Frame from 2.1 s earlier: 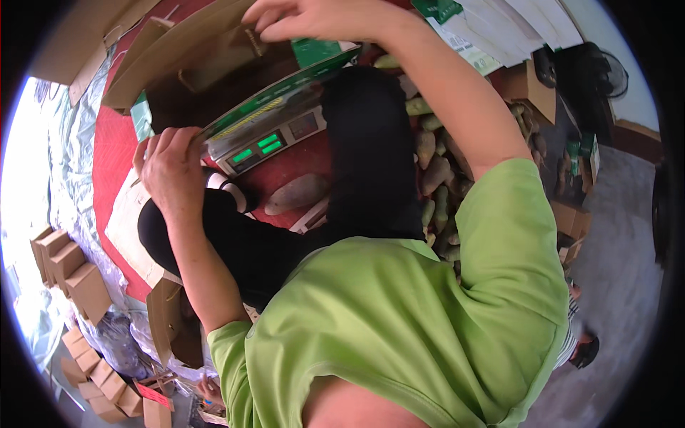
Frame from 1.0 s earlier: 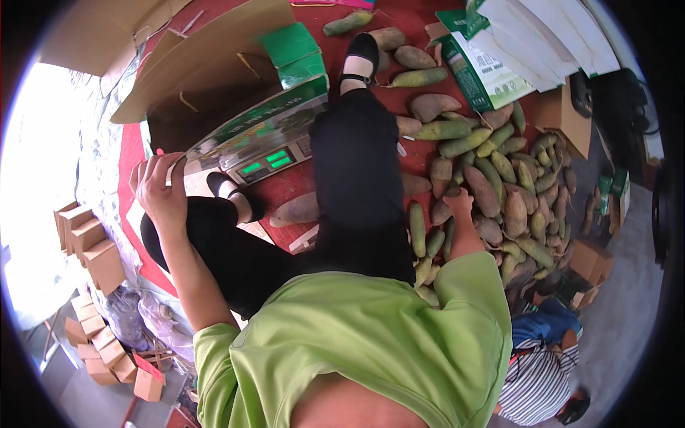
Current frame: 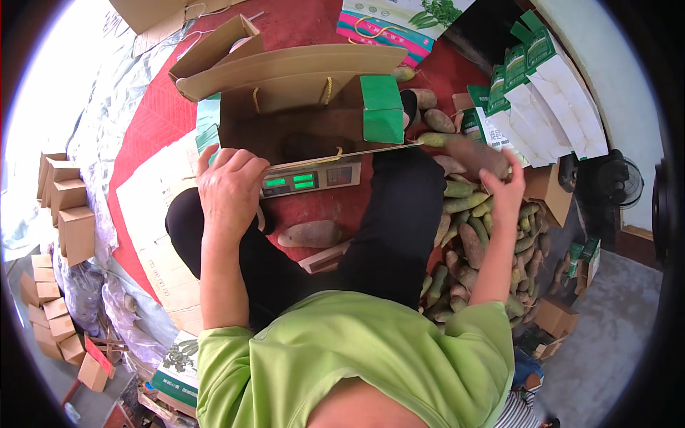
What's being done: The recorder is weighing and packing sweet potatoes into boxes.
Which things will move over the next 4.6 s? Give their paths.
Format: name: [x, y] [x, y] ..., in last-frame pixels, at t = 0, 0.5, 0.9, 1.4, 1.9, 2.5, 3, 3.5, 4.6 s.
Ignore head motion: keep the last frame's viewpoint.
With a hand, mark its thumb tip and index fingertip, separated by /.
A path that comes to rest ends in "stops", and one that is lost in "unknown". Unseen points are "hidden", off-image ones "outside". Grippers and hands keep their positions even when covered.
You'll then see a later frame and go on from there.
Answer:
green and white cardboard gift box: [300, 116] [299, 111] [315, 112] [319, 110] [313, 110] [311, 108] [308, 111] [292, 115] [315, 118]
plump reddish sweet potato: [476, 157] [327, 98] hidden hidden hidden hidden hidden hidden hidden
long reddish sweet potato: [471, 244] [471, 244] [471, 244] [471, 244] [469, 243] [460, 238] [453, 218] [405, 101] hidden
left hand: [262, 168]/[264, 166] [263, 158]/[260, 157] [258, 156]/[258, 152] [250, 149]/[250, 144] [241, 151]/[239, 143] [251, 156]/[253, 150] [262, 160]/[263, 157] [264, 168]/[267, 165] [261, 157]/[260, 150]
right hand: [482, 174]/[501, 151] [342, 109]/[336, 71] [445, 117]/[444, 106] [421, 246]/[423, 247] [468, 259]/[483, 252] [452, 258]/[469, 253] [456, 229]/[454, 230] [443, 129]/[445, 88] [452, 152]/[454, 142]

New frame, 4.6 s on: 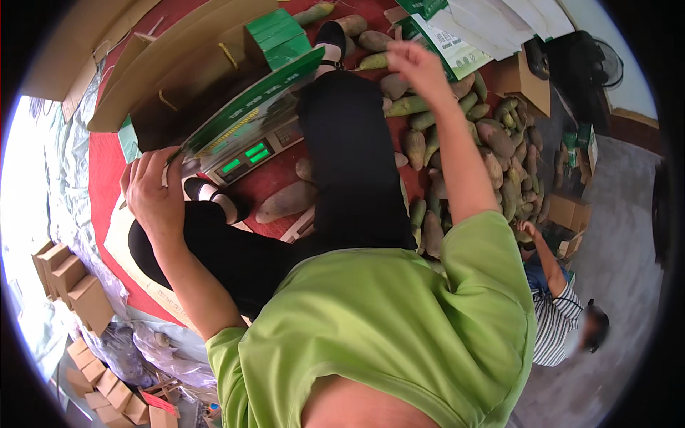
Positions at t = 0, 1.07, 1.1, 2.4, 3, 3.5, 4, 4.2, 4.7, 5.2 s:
green and white cardboard gift box: [214, 91] [203, 83] [202, 82] [201, 95] [220, 90] [219, 84] [222, 84] [222, 84] [209, 83] [205, 93]
tapered reddish sweet potato: [400, 159] hidden hidden [220, 89] hidden hidden hidden hidden [243, 93] [243, 93]
short brown sweet potato: [414, 148] [414, 148] [414, 148] [414, 148] [414, 148] [414, 145] [405, 145] [399, 151] [403, 129] [407, 102]
left hand: [178, 155]/[175, 149] [191, 158]/[177, 159] [192, 158]/[178, 158] [200, 154]/[187, 146] [176, 153]/[171, 140] [151, 153]/[152, 140] [151, 152]/[152, 142] [155, 148]/[155, 138] [179, 154]/[174, 151] [210, 156]/[191, 142]
right hand: [389, 63]/[388, 52] [371, 163]/[367, 147] [372, 162]/[369, 146] [236, 67]/[244, 36] [394, 120]/[395, 117] [405, 167]/[412, 159] [398, 163]/[413, 142] [402, 165]/[416, 145] [386, 174]/[391, 149] [396, 119]/[408, 94]

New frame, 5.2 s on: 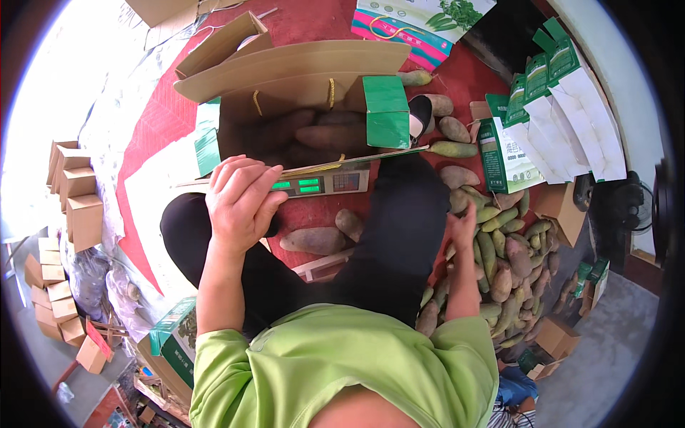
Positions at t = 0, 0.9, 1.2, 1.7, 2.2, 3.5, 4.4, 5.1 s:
short brown sweet potato: [459, 201] [291, 137] hidden hidden hidden hidden hidden hidden
long green sweet potato: [482, 313] [482, 313] [482, 313] [482, 313] [482, 313] [481, 309] [484, 309] [448, 114]
left hand: [289, 191]/[278, 168] [243, 165]/[242, 155] [245, 160]/[248, 152] [235, 154]/[241, 145] [229, 149]/[236, 142] [233, 153]/[240, 146] [277, 185]/[267, 169] [270, 184]/[260, 167]
right hand: [443, 212]/[462, 194] [290, 115]/[297, 75] [435, 127]/[440, 101] [401, 258]/[404, 256] [457, 290]/[460, 293] [468, 307]/[489, 311] [490, 304]/[484, 308] [474, 163]/[474, 112]

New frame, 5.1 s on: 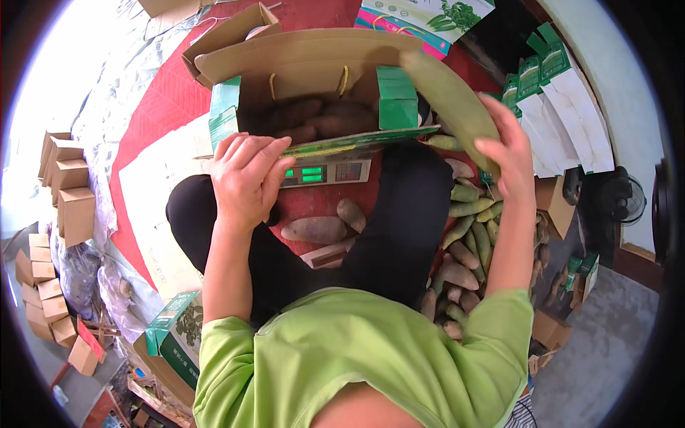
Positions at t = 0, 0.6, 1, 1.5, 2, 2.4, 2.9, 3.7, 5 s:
long green sweet potato: [452, 104] [307, 108] stops
brown sweet potato: hidden hidden [478, 309] [480, 314] [469, 302] [461, 296] [485, 158] [344, 105] [336, 125]
left hand: [294, 158]/[285, 141] [272, 140]/[274, 129] [259, 133]/[264, 124] [242, 128]/[248, 117] [272, 136]/[274, 128] [285, 143]/[281, 134] [302, 163]/[293, 146] [269, 143]/[265, 132] [282, 146]/[274, 132]
right hand: [481, 144]/[478, 100] [454, 117]/[453, 92] [426, 253]/[428, 246] [471, 292]/[480, 285] [460, 315]/[478, 311] [457, 299]/[464, 298] [483, 185]/[496, 158] [357, 98]/[349, 78] [469, 147]/[469, 138]

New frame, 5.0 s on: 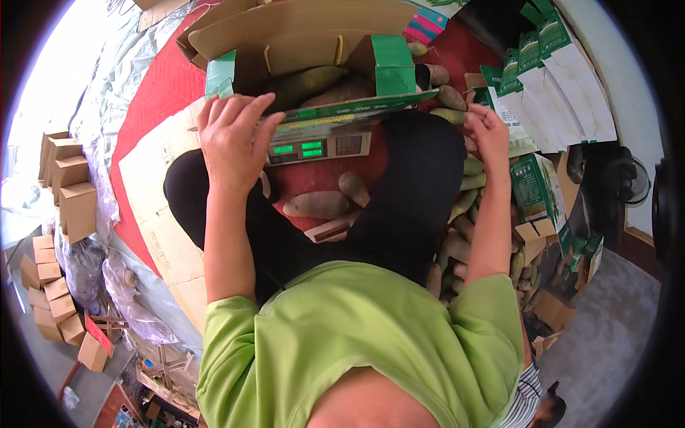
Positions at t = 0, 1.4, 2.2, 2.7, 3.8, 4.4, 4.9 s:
green and white cardboard gift box: [310, 70] [272, 66] [130, 236] [176, 302] hidden hidden [188, 348]
green and white cardboard gift box: [538, 201] [538, 201] [538, 201] [538, 201] [548, 211] [540, 199] [535, 176]
left hand: [276, 113]/[268, 100] [231, 123]/[229, 120] [137, 284]/[135, 283] [174, 338]/[172, 334] [286, 133]/[295, 126] [284, 126]/[285, 123] [292, 127]/[294, 125]
right hand: [469, 115]/[468, 106] [344, 1]/outside [146, 175]/[144, 170] [174, 268]/[175, 260] [551, 230]/[550, 233] [553, 218]/[546, 221] [572, 205]/[568, 204]

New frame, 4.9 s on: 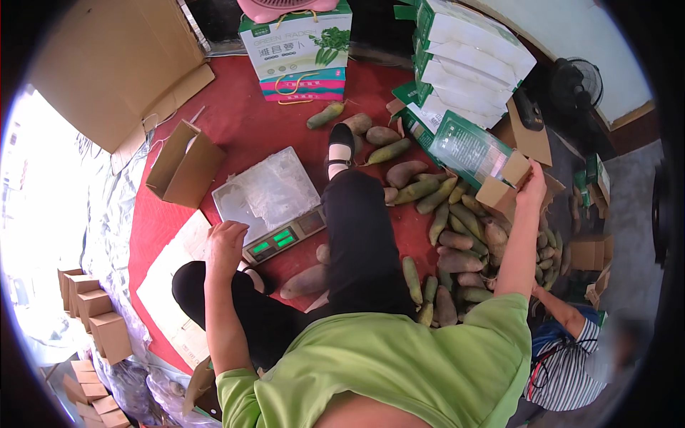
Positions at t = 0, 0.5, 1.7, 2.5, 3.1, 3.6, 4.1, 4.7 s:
green and white cardboard gift box: [482, 158] [417, 113] [227, 174] [221, 198] [223, 196] [237, 182] stops
green sweet potato: [412, 280] [412, 280] [412, 280] [412, 280] [412, 280] [412, 280] [361, 240] [348, 207]
left hand: [244, 232]/[245, 229] [236, 232]/[234, 220] [176, 241]/[183, 224] [171, 238]/[163, 226] [212, 238]/[206, 206] [214, 234]/[216, 221] [211, 245]/[216, 227] [213, 248]/[219, 227]
right hand: [530, 159]/[527, 160] [489, 85]/[482, 84] [234, 266]/[224, 246] [292, 158]/[284, 159] [256, 204]/[258, 197] [377, 192]/[376, 189] [355, 260]/[358, 241] [361, 254]/[372, 240]

